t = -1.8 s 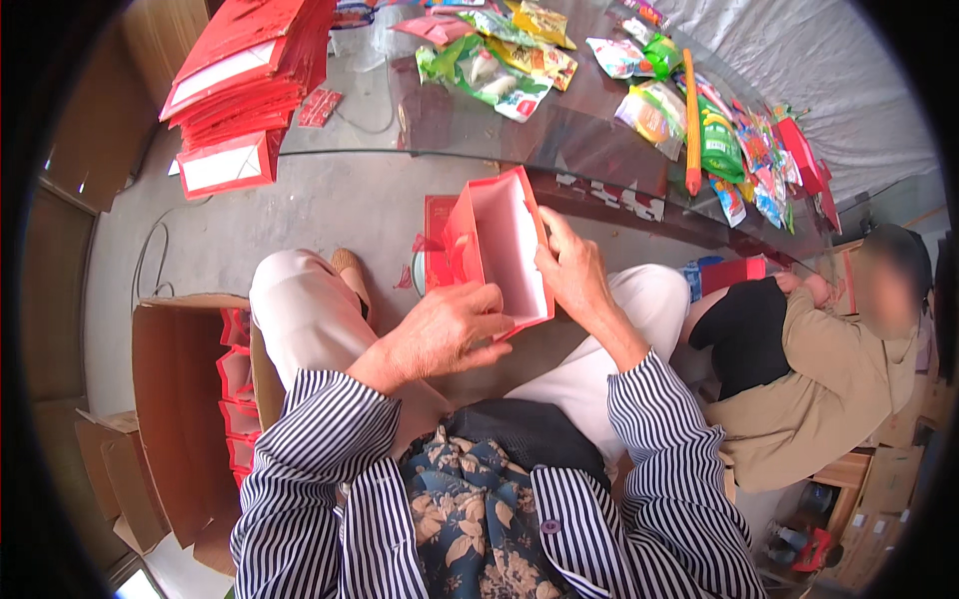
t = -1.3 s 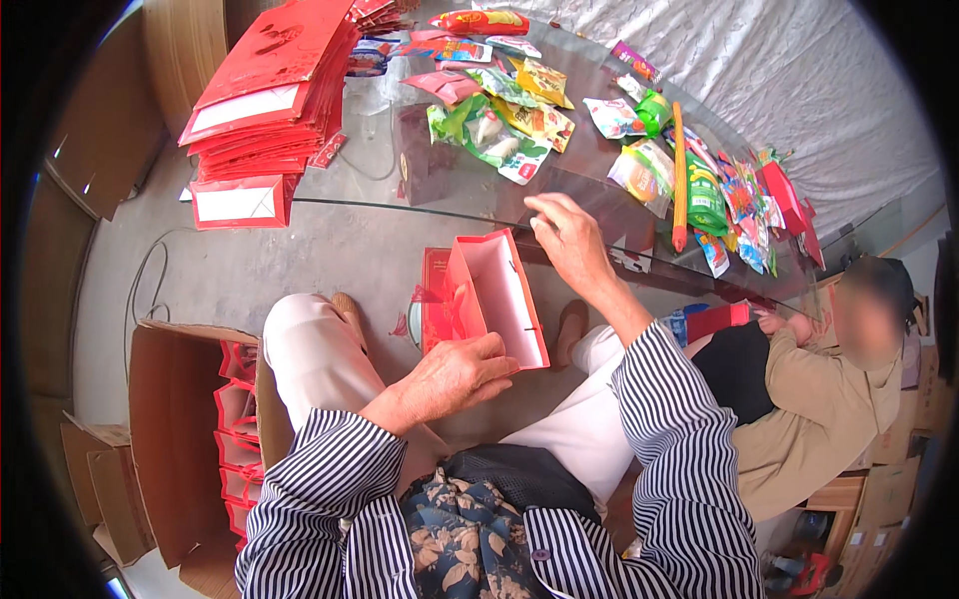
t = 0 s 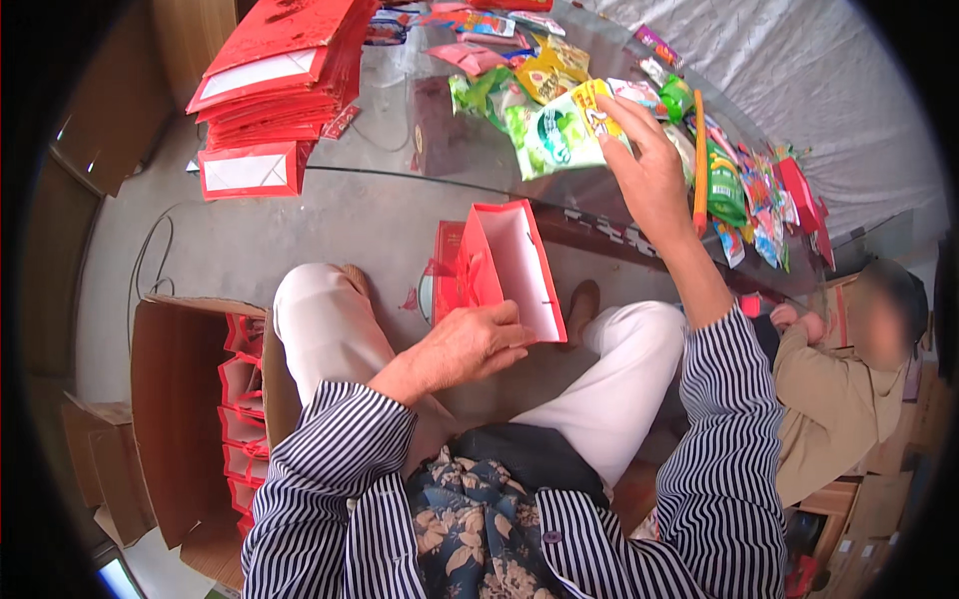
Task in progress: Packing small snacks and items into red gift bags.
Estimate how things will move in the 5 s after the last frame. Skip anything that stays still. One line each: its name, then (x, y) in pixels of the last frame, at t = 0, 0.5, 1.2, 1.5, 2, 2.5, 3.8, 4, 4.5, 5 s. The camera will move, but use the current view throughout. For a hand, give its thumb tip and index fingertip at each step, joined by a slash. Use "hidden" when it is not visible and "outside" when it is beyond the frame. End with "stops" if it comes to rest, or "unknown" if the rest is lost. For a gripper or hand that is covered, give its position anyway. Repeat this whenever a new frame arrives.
open red paper gift bag: (506, 273) (508, 263) (505, 267) (508, 266) (518, 271) (498, 260) (519, 272) stops
green and yellow snack packet: (566, 130) (532, 283) (506, 284) hidden hidden hidden hidden hidden hidden hidden
long orange stick: (700, 159) (700, 159) (700, 159) (700, 159) (700, 159) (700, 159) (700, 157) (674, 158) (764, 215) (743, 226)
right hand: (615, 135)/(610, 98) (550, 289)/(545, 269) (538, 298)/(532, 282) (514, 267)/(505, 254) (478, 275)/(474, 272) (492, 309)/(485, 300) (702, 240)/(712, 214) (691, 267)/(702, 232) (727, 320)/(749, 299) (723, 324)/(741, 303)

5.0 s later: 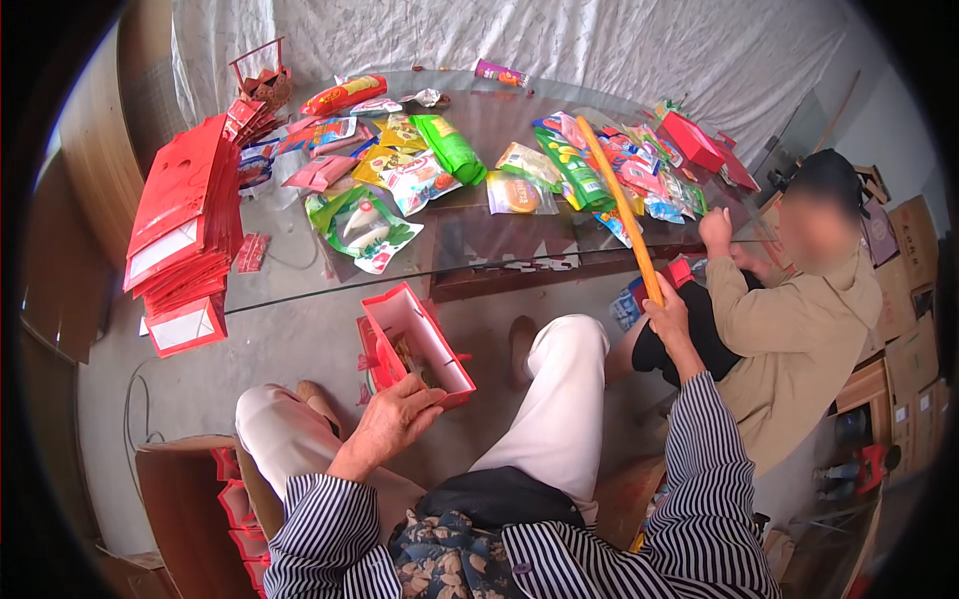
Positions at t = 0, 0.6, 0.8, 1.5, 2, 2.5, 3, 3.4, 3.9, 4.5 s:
open red paper gift bag: (414, 344) (414, 343) (416, 343) (418, 342) (412, 341) (411, 344) (406, 346) (407, 347) (399, 359) (407, 354)
long orange stick: (622, 205) (585, 206) (580, 211) (578, 205) (561, 191) (544, 201) stops
green and white snack pouch: (366, 228) (366, 228) (366, 228) (366, 228) (366, 228) (366, 228) (336, 220) (378, 240) (420, 359) (407, 376)
left hand: (441, 412)/(442, 395) (442, 411)/(442, 394) (441, 411)/(442, 394) (441, 411)/(442, 394) (437, 413)/(439, 394) (440, 411)/(441, 397) (434, 413)/(436, 396) (432, 420)/(437, 402) (429, 431)/(436, 410) (430, 431)/(436, 411)
right hand: (646, 302)/(656, 274) (625, 314)/(632, 280) (625, 322)/(631, 288) (617, 316)/(622, 283) (588, 258)/(599, 229) (451, 250)/(443, 232) (392, 221)/(390, 219) (429, 224)/(433, 224) (449, 345)/(446, 332) (441, 345)/(435, 331)

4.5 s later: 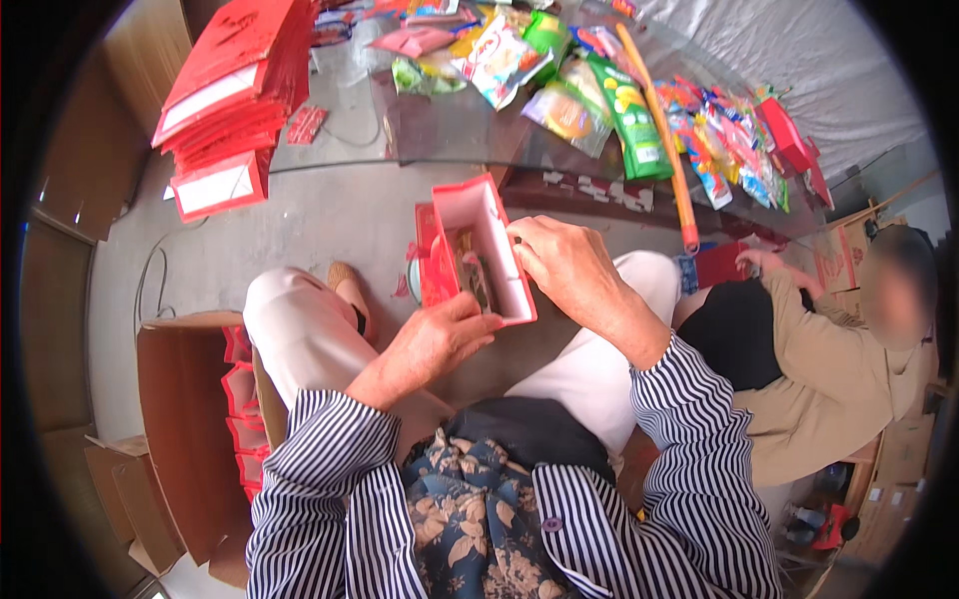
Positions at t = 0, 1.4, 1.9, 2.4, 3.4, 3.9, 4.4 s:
white, red and blue snack packet: (501, 61) (503, 189) (487, 251) (477, 244) (489, 244) (472, 256) (475, 262)
right hand: (523, 250)/(519, 233) (564, 195)/(568, 199) (518, 252)/(513, 217) (476, 270)/(475, 255) (486, 211)/(492, 207) (482, 251)/(466, 241) (481, 233)/(481, 229)

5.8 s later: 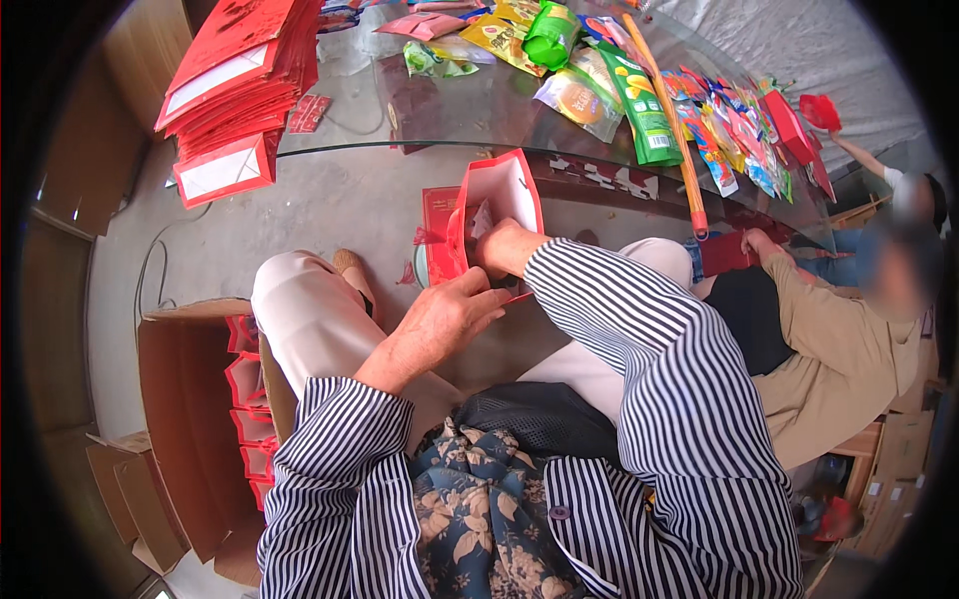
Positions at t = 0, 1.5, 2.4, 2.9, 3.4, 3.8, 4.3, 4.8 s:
open red paper gift bag: (496, 219) (490, 226) (493, 234) (485, 239) (487, 232) (494, 224) (497, 215) (487, 231)
clear-wrapped pale round cake: (463, 51) (453, 43) (542, 99) (534, 217) (509, 266) stops
left hand: (495, 317)/(506, 298) (502, 315)/(505, 293) (491, 326)/(493, 308) (490, 331)/(492, 313) (494, 330)/(496, 311) (497, 331)/(505, 312) (497, 318)/(505, 286) (420, 239)/(423, 241)
right hand: (500, 275)/(494, 265) (474, 78)/(461, 58) (588, 96)/(569, 62) (557, 226)/(542, 190) (527, 258)/(525, 212) (493, 279)/(487, 261) (502, 277)/(496, 266) (539, 254)/(530, 255)

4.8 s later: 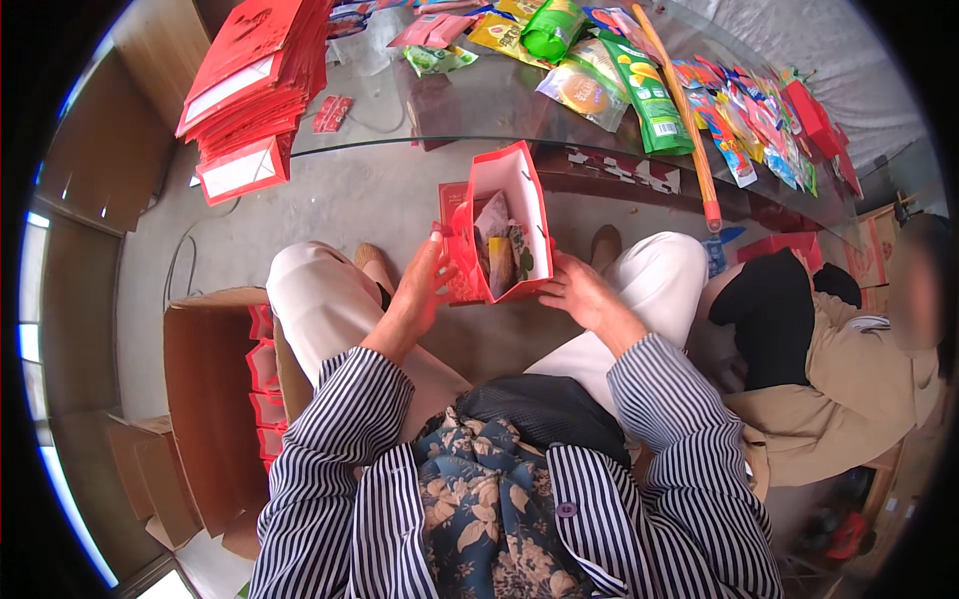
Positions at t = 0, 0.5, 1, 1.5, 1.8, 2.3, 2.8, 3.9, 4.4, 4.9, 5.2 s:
open red paper gift bag: (502, 225) (526, 224) (555, 237) (184, 401) (139, 427) (174, 427) (210, 367) (240, 336) stops
left hand: (434, 233)/(440, 235) (435, 182)/(454, 173) (382, 99)/(442, 85) unknown
right hand: (555, 249)/(547, 249) (537, 234)/(523, 220) (561, 258)/(555, 234) (566, 230)/(552, 222) (557, 222)/(543, 214) (548, 228)/(535, 225) (548, 246)/(536, 246) (550, 258)/(542, 259) (555, 225)/(548, 225) (549, 253)/(545, 250) (544, 243)/(541, 238)

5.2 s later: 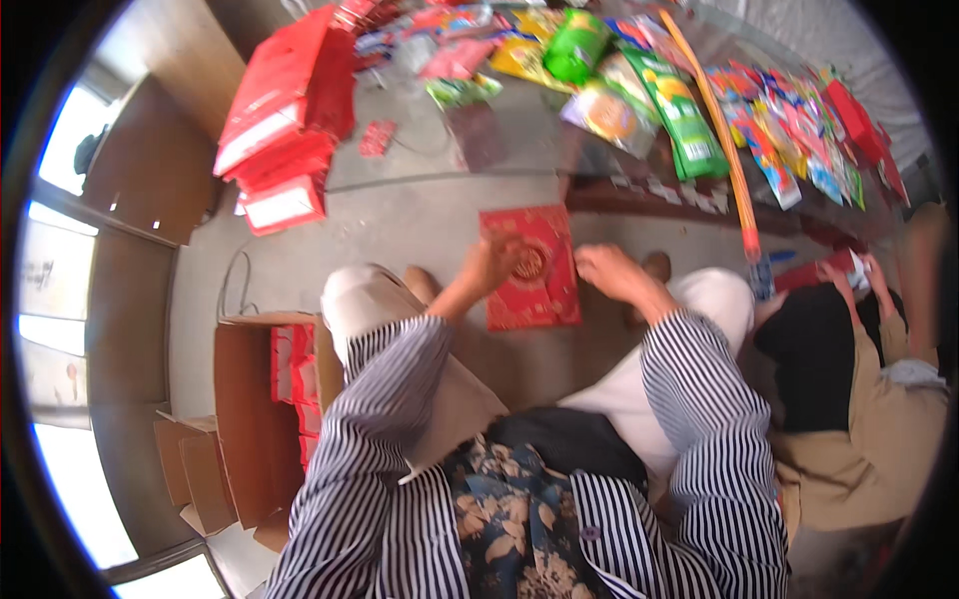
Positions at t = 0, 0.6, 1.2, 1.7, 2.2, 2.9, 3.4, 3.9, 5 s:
bunch of flat red gift bags: (280, 87) (280, 87) (280, 87) (280, 87) (282, 84) (295, 86) (302, 79) (307, 72) (516, 258)
left hand: (515, 253)/(513, 234) (500, 275)/(489, 264) (232, 175)/(226, 172) (238, 132)/(237, 153) (246, 127)/(245, 140) (265, 130)/(259, 164) (265, 118)/(265, 132) (264, 120)/(267, 123) (458, 318)/(463, 312)
right hand: (575, 267)/(574, 262) (556, 280)/(551, 276) (533, 291)/(528, 272) (539, 301)/(534, 281) (534, 302)/(528, 283) (529, 297)/(523, 279) (532, 295)/(524, 274) (534, 285)/(528, 264) (615, 197)/(618, 177)

